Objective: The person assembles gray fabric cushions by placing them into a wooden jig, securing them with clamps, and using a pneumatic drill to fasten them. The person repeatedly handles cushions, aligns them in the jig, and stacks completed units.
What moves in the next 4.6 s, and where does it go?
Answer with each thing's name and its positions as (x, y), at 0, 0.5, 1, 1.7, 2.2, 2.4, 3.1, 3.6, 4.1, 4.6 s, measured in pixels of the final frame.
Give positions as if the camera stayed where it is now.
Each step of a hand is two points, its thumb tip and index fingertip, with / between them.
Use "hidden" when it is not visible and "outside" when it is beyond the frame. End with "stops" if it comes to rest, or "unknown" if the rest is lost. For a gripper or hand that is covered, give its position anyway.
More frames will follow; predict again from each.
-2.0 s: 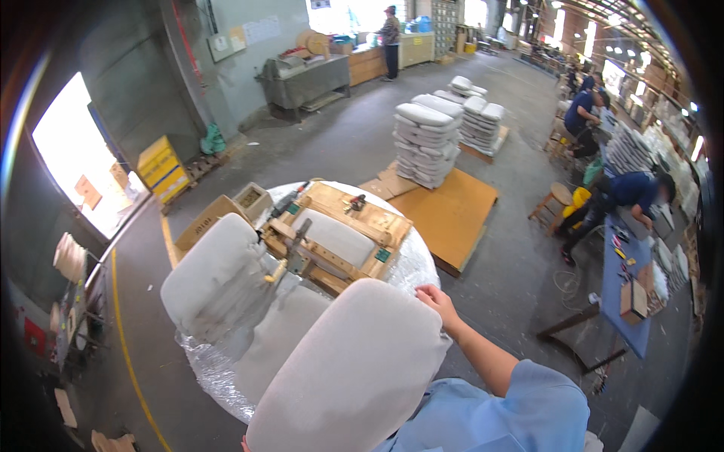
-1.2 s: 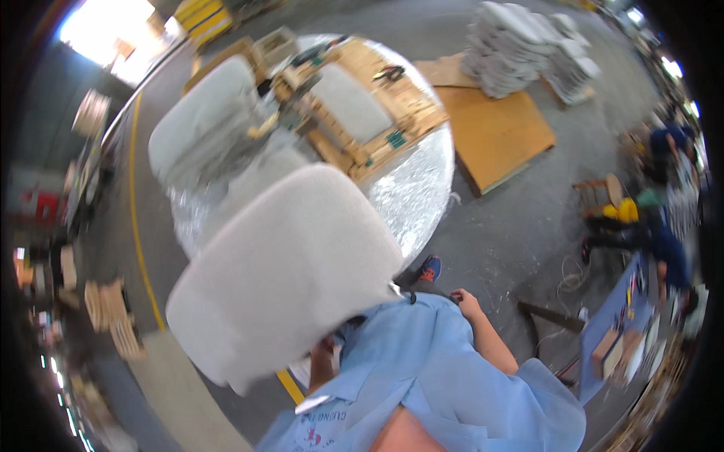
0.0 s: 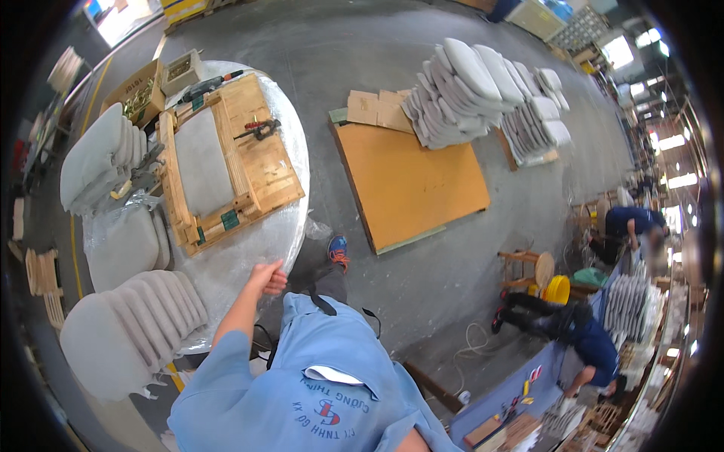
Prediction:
left hand: (281, 261)/(282, 276) (284, 264)/(287, 284) (284, 264)/(295, 281) (258, 137)/(254, 145) (251, 139)/(250, 144) (251, 139)/(252, 144) (251, 132)/(250, 135) (249, 130)/(243, 134) (248, 129)/(247, 133) (236, 127)/(234, 129)
right hand: (378, 355)/(378, 353) (415, 242)/(415, 243) (311, 130)/(308, 130) (262, 132)/(259, 133) (258, 130)/(254, 131) (258, 126)/(252, 130) (253, 123)/(248, 124) stops

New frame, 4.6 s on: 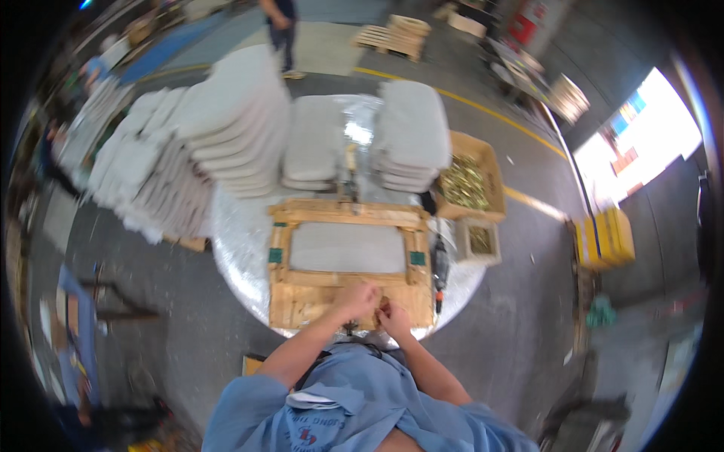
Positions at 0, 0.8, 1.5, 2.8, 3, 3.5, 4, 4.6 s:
left hand: (370, 297)/(372, 293) (292, 249)/(295, 244) (289, 246)/(283, 235) (295, 252)/(293, 232) (291, 249)/(290, 234) (291, 249)/(291, 234) (287, 242)/(288, 236) (287, 241)/(284, 241)

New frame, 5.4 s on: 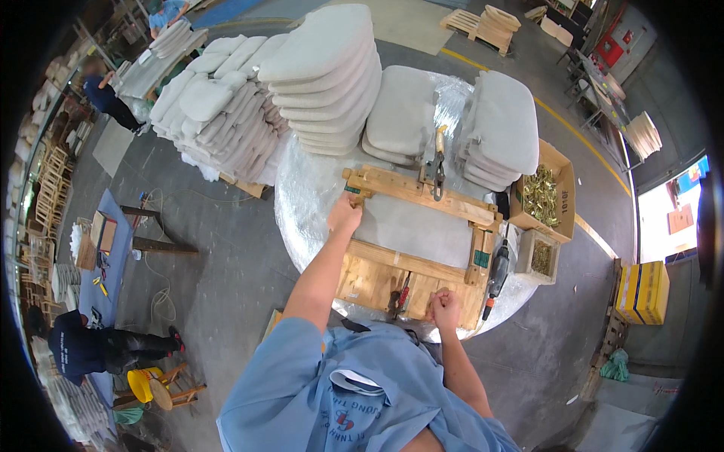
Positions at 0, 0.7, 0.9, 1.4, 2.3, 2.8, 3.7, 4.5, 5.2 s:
left hand: (357, 206)/(354, 202) (357, 219)/(360, 212) (358, 218)/(360, 209) (360, 219)/(361, 209) (355, 218)/(358, 208) (356, 216)/(358, 207) (361, 219)/(363, 209) (362, 219)/(363, 208) (353, 220)/(353, 207)
right hand: (433, 294)/(438, 298) (431, 295)/(436, 298) (429, 300)/(436, 299) (440, 294)/(445, 295) (469, 235)/(477, 234) (471, 238)/(478, 236) (474, 231)/(483, 235) (474, 230)/(482, 236) (491, 264)/(508, 260)

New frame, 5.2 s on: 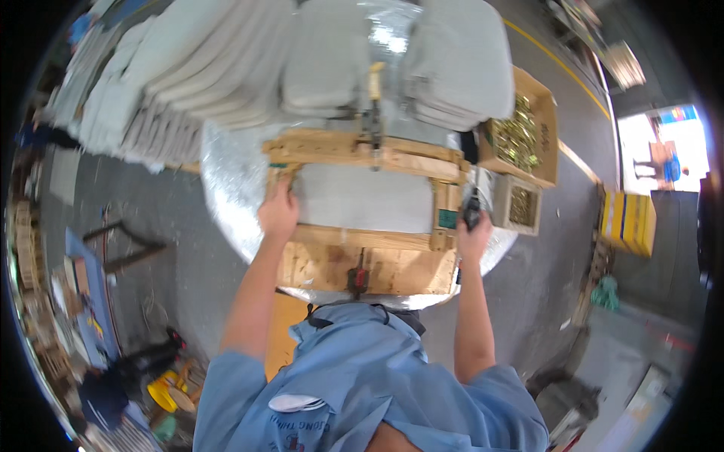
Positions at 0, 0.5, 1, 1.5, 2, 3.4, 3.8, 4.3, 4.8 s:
pneumatic screwdriver with orange collar: (472, 216) (466, 208) (426, 285) (427, 265) (454, 302) (540, 276) (530, 306) (488, 321) (458, 322)
left hand: (290, 194)/(286, 178) (280, 192)/(273, 175) (409, 274)/(409, 267) (393, 241)/(423, 247) (448, 277)/(445, 285) (495, 396)/(504, 371) (463, 432)/(479, 405) (334, 238)/(360, 220) (315, 222)/(332, 248)
right hand: (461, 215)/(481, 207) (456, 211)/(472, 199) (416, 291)/(440, 264) (400, 317)/(408, 302) (462, 308)/(472, 269) (538, 255)/(552, 258) (530, 292)/(546, 287) (486, 320)/(501, 295) (448, 325)/(466, 291)

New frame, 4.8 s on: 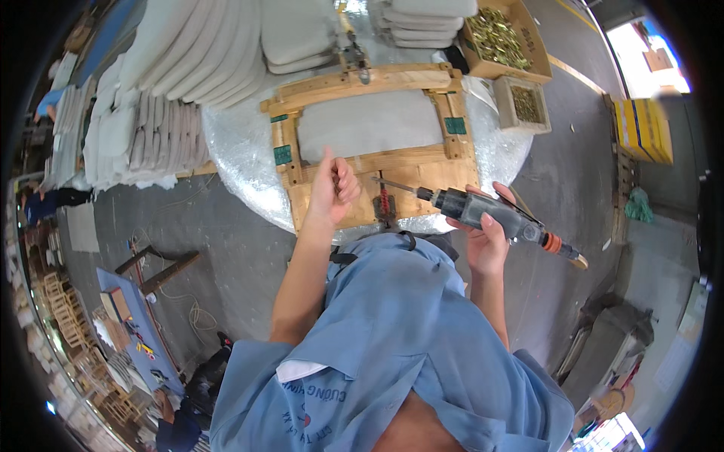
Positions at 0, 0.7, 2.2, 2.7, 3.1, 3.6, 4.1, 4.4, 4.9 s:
pneumatic screwdriver with orange collar: (496, 217) (480, 218) (392, 185) (390, 179) (418, 185) (452, 200) (482, 197) (532, 179) (512, 123)
left hand: (326, 152)/(347, 171) (332, 165)/(364, 159) (309, 218)/(317, 218) (323, 212)/(330, 215) (326, 207)/(337, 207) (341, 202)/(348, 202) (340, 184)/(353, 190) (368, 145)/(371, 149) (421, 131)/(430, 106)
right hand: (484, 216)/(494, 181) (449, 217)/(470, 178) (365, 198)/(369, 169) (363, 190)/(368, 162) (389, 192)/(396, 163) (430, 203)/(438, 171) (473, 193)/(472, 169) (515, 167)/(529, 152) (484, 112)/(508, 99)

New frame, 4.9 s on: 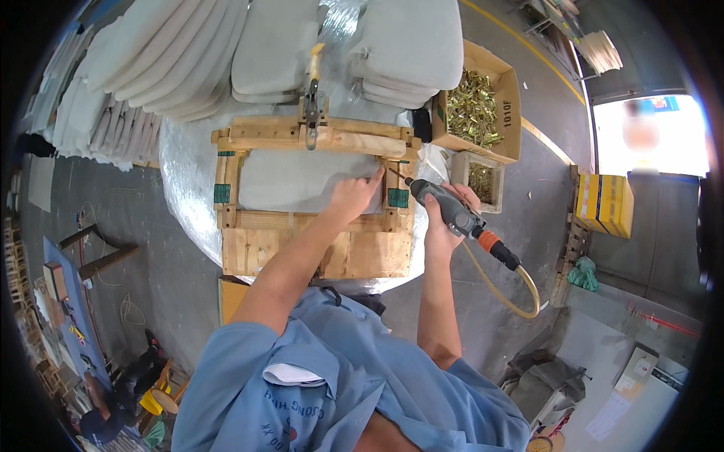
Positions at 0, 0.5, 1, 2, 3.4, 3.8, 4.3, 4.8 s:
pneumatic screwdriver with orange collar: (455, 214) (442, 202) (438, 174) (438, 273) (456, 259) (449, 190) (433, 165) (437, 253)
left hand: (365, 191)/(380, 167) (373, 190)/(381, 169) (378, 188)/(382, 170) (313, 199)/(341, 194) (334, 206)/(338, 215) (313, 184)/(314, 201) (314, 185)/(316, 203) (270, 196)/(315, 192)
right hand: (428, 196)/(458, 187) (414, 186)/(443, 176) (406, 166)/(430, 151) (412, 264)/(441, 245) (438, 247)/(460, 232) (422, 177)/(449, 167) (400, 161)/(419, 147) (409, 243)/(440, 221)

